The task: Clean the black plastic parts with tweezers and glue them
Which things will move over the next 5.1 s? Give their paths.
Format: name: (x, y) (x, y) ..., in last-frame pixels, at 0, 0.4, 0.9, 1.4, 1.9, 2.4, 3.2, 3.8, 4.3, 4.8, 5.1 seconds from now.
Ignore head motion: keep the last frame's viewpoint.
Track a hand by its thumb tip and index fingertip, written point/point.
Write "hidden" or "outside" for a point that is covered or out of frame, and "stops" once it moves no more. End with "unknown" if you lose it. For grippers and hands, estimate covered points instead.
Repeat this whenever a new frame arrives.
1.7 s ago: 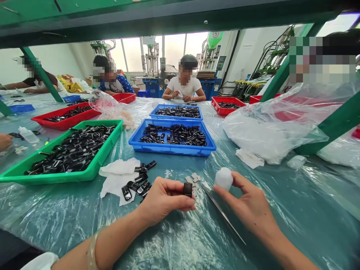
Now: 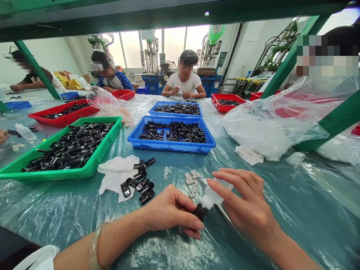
small white glue bottle: (215, 193) (215, 194) (225, 174) (223, 175) stops
black plastic part: (200, 212) (200, 212) (195, 201) (194, 211) (195, 210) (196, 213) (197, 215) (198, 207) stops
left hand: (205, 227)/(200, 229) (204, 226)/(201, 227) (204, 215)/(202, 212) (203, 223)/(203, 210) (203, 224)/(201, 213) (204, 225)/(204, 213) (206, 228)/(204, 217) (205, 219)/(200, 219) (205, 221)/(199, 223) (206, 217)/(201, 221) (204, 217)/(200, 221)
right hand: (229, 189)/(208, 183) (228, 187)/(209, 183) (217, 178)/(222, 175) (221, 181)/(232, 157) (201, 195)/(191, 188) (198, 196)/(193, 195) (201, 199)/(198, 207) (207, 197)/(203, 202) (215, 213)/(203, 200) (204, 205)/(199, 214) (203, 204)/(200, 213)

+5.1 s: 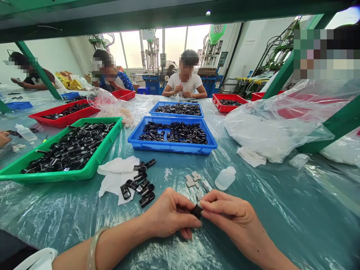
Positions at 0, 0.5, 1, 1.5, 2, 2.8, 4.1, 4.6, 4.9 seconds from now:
black plastic part: (197, 211) (196, 210) (178, 176) (163, 163) (169, 174) (193, 205) (191, 204) (191, 204) (193, 201)
left hand: (206, 222)/(201, 225) (203, 222)/(197, 226) (185, 183)/(182, 182) (167, 166)/(171, 167) (167, 166)/(175, 177) (198, 211)/(198, 211) (195, 212)/(195, 216) (195, 214)/(193, 218) (198, 209)/(199, 212)
right hand: (204, 208)/(201, 217) (200, 209)/(197, 217) (203, 203)/(196, 189) (172, 180)/(168, 183) (175, 186)/(178, 191) (202, 201)/(196, 204) (198, 203)/(192, 202) (198, 203)/(191, 203) (200, 206)/(195, 196)

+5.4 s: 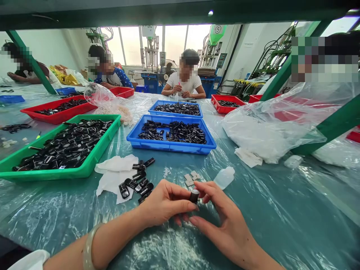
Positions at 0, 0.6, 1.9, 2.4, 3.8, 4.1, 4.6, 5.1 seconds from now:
black plastic part: (193, 197) (189, 197) (194, 207) (191, 203) hidden hidden hidden hidden
black plastic part: hidden hidden hidden hidden (144, 201) (147, 197) (186, 206) (195, 200)
left hand: (198, 206)/(199, 208) (199, 207)/(188, 197) (191, 202)/(197, 216) (196, 197)/(193, 209) (98, 154)/(96, 149) (144, 206)/(149, 207) (182, 207)/(187, 211) (198, 191)/(189, 188)
right hand: (193, 214)/(193, 185) (195, 208)/(192, 187) (201, 199)/(190, 189) (191, 217)/(190, 188) (192, 213)/(184, 197) (194, 213)/(184, 200) (194, 209)/(184, 196) (194, 207)/(185, 206)

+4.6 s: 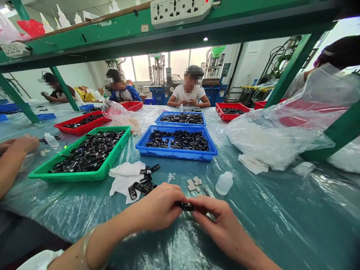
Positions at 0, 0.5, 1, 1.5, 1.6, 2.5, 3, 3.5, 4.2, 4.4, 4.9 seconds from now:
metal tweezers: hidden hidden (208, 194) (208, 194) (210, 202) (228, 171) (218, 171) (219, 175) (219, 188) (215, 190) (216, 182)
black plastic part: (186, 206) (194, 201) (194, 202) (191, 203) (191, 203) (199, 212) (200, 213) (200, 213) (199, 212) stops
left hand: (181, 205)/(187, 211) (196, 191)/(190, 190) (195, 186)/(192, 200) (194, 190)/(193, 199) (195, 190)/(194, 199) (201, 216)/(205, 216) (201, 215)/(206, 217) (201, 216)/(208, 219) (200, 214)/(204, 224) (200, 213)/(205, 224) (200, 212)/(205, 221)
right hand: (193, 209)/(186, 198) (193, 206)/(187, 208) (190, 207)/(188, 221) (218, 209)/(223, 213) (221, 209)/(220, 217) (224, 190)/(223, 193) (210, 195)/(217, 203) (206, 198)/(212, 204) (212, 216)/(206, 209) (214, 220)/(207, 209) (215, 209)/(210, 202)

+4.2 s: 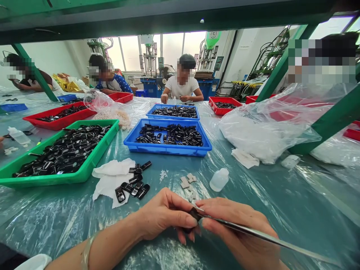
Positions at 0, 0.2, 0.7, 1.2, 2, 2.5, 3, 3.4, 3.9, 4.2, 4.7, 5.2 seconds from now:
metal tweezers: hidden hidden hidden (246, 198) (236, 189) (215, 190) (212, 190) (209, 190) (212, 191) (220, 189) (228, 190) (227, 189)
black plastic part: (195, 215) (195, 215) (194, 215) (191, 216) (193, 219) (194, 224) (195, 224) (195, 222) (195, 222) (196, 220) stops
left hand: (196, 220)/(200, 228) (197, 219)/(201, 228) (197, 217)/(200, 224) (196, 215)/(199, 221) (197, 213)/(200, 217) (198, 212)/(202, 220) (195, 205)/(204, 221) (194, 204)/(203, 221) (196, 202)/(204, 219) (193, 196)/(205, 214) (195, 196)/(207, 212) (200, 232)/(204, 213)
right hand: (208, 221)/(203, 213) (211, 224)/(204, 214) (212, 212)/(206, 205) (212, 199)/(209, 198) (221, 182)/(215, 198) (209, 186)/(204, 204) (204, 187)/(199, 207) (204, 189)/(201, 209) (204, 189)/(200, 208) (204, 185)/(200, 205) (205, 184)/(198, 203) (205, 183)/(196, 201)

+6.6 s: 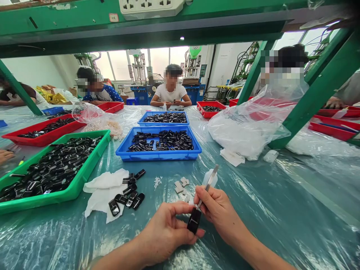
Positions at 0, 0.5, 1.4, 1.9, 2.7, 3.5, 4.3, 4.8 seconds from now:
metal tweezers: (207, 187) (207, 188) (208, 187) (209, 197) (202, 224) stops
black plastic part: (194, 221) (194, 220) (194, 220) (189, 215) (189, 222) (191, 225) (194, 226) (190, 222)
left hand: (202, 237)/(197, 213) (203, 236)/(201, 216) (203, 239)/(201, 217) (198, 229)/(199, 212) (198, 231)/(200, 222) (200, 233)/(201, 226) (204, 238)/(204, 232) (200, 233)/(199, 229)
right hand: (197, 185)/(194, 204) (196, 185)/(192, 204) (197, 185)/(194, 204) (197, 193)/(214, 213) (224, 210)/(218, 218) (213, 208)/(214, 220) (209, 211)/(206, 225) (222, 221)/(216, 221)

